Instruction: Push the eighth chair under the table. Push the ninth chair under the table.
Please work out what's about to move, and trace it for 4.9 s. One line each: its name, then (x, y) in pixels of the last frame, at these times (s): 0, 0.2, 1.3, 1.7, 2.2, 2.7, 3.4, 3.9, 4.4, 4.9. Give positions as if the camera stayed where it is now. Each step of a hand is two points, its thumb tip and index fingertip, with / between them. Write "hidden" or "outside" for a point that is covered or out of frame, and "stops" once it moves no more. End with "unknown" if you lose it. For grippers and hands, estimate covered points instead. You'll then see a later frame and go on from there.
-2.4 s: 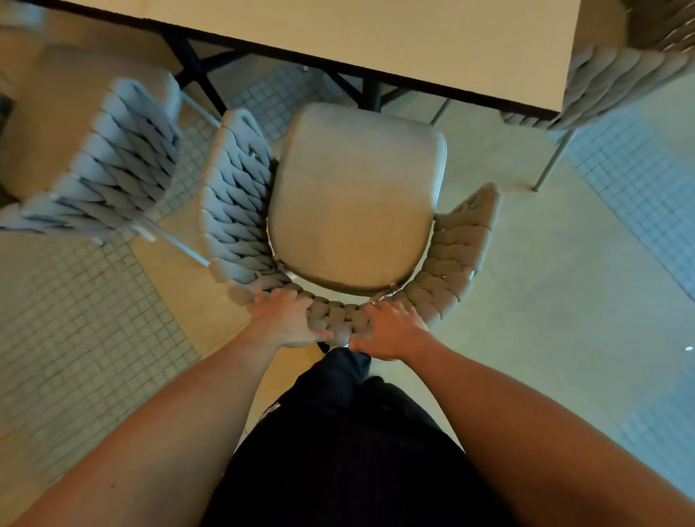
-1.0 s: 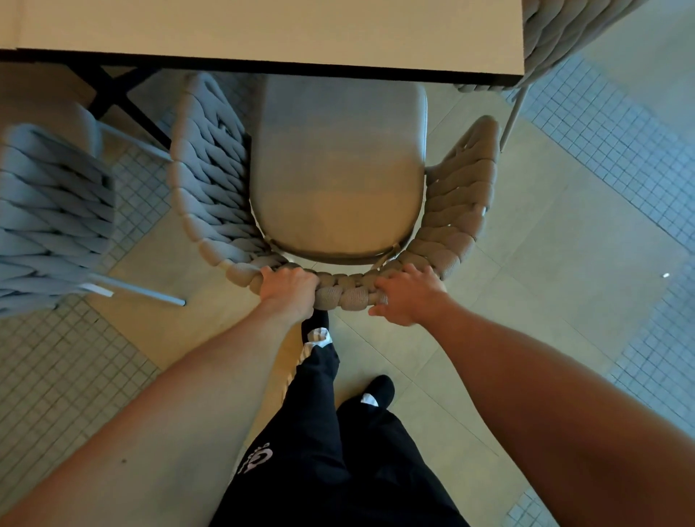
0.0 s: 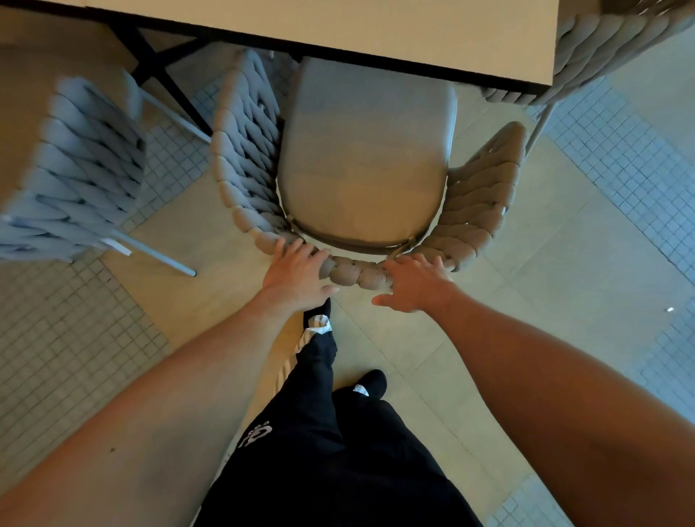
grey woven-back chair: (54, 158) (54, 158) (54, 158) (54, 158) (54, 158) (54, 158) (54, 158) outside outside outside
left hand: (339, 283)/(328, 243) (315, 284)/(302, 245) (15, 347)/outside outside outside outside outside outside outside outside
right hand: (372, 298)/(384, 265) (343, 301)/(356, 260) (53, 351)/(53, 299) outside outside outside outside outside outside outside

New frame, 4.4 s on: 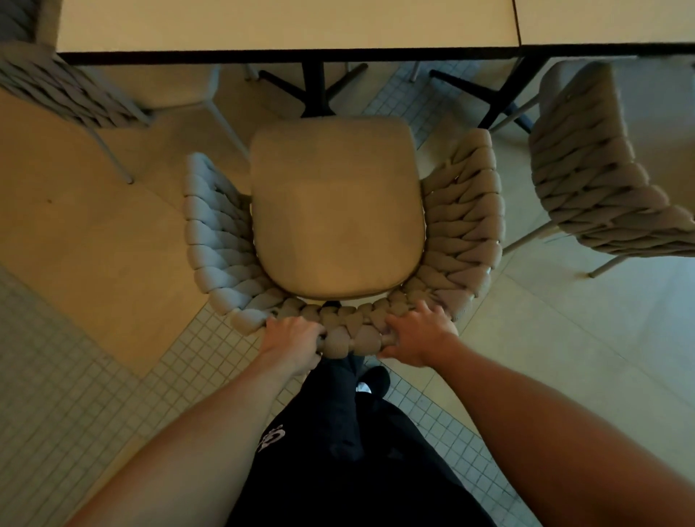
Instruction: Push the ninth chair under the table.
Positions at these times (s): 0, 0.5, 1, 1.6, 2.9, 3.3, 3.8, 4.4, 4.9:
grey woven-back chair: (339, 228) (348, 187) (356, 180) (351, 181) (275, 179) stops
left hand: (316, 351)/(321, 338) (333, 288)/(338, 277) (340, 278)/(345, 268) (339, 288)/(334, 265) (212, 350)/(176, 305) (92, 342)/(62, 303) outside outside outside
right hand: (377, 353)/(391, 326) (390, 288)/(402, 268) (396, 280)/(408, 260) (388, 285)/(399, 264) (248, 354)/(255, 300) (133, 345)/(144, 288) (25, 314)/(45, 264) outside outside

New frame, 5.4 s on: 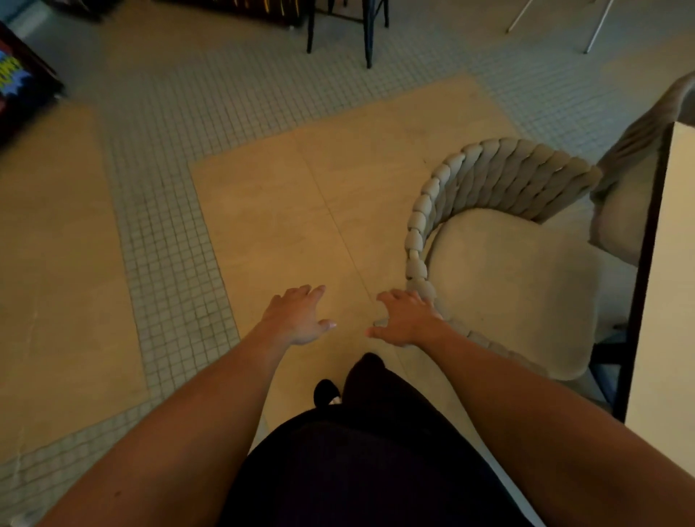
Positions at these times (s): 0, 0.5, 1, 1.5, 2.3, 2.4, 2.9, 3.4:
grey woven-back chair: (505, 272) (505, 272) (505, 272) (505, 272) (492, 264) (490, 263) (496, 268) (497, 270)
left hand: (334, 321)/(322, 282) (357, 213)/(355, 186) (398, 169)/(410, 144) (416, 157)/(452, 153) (427, 196)/(436, 200) (425, 194)/(431, 197) (435, 201)/(437, 203) (434, 203)/(439, 207)
right hand: (365, 329)/(379, 295) (382, 228)/(406, 213) (407, 184)/(434, 186) (417, 173)/(444, 196) (419, 208)/(423, 230) (417, 208)/(419, 228) (425, 218)/(426, 236) (427, 218)/(430, 237)

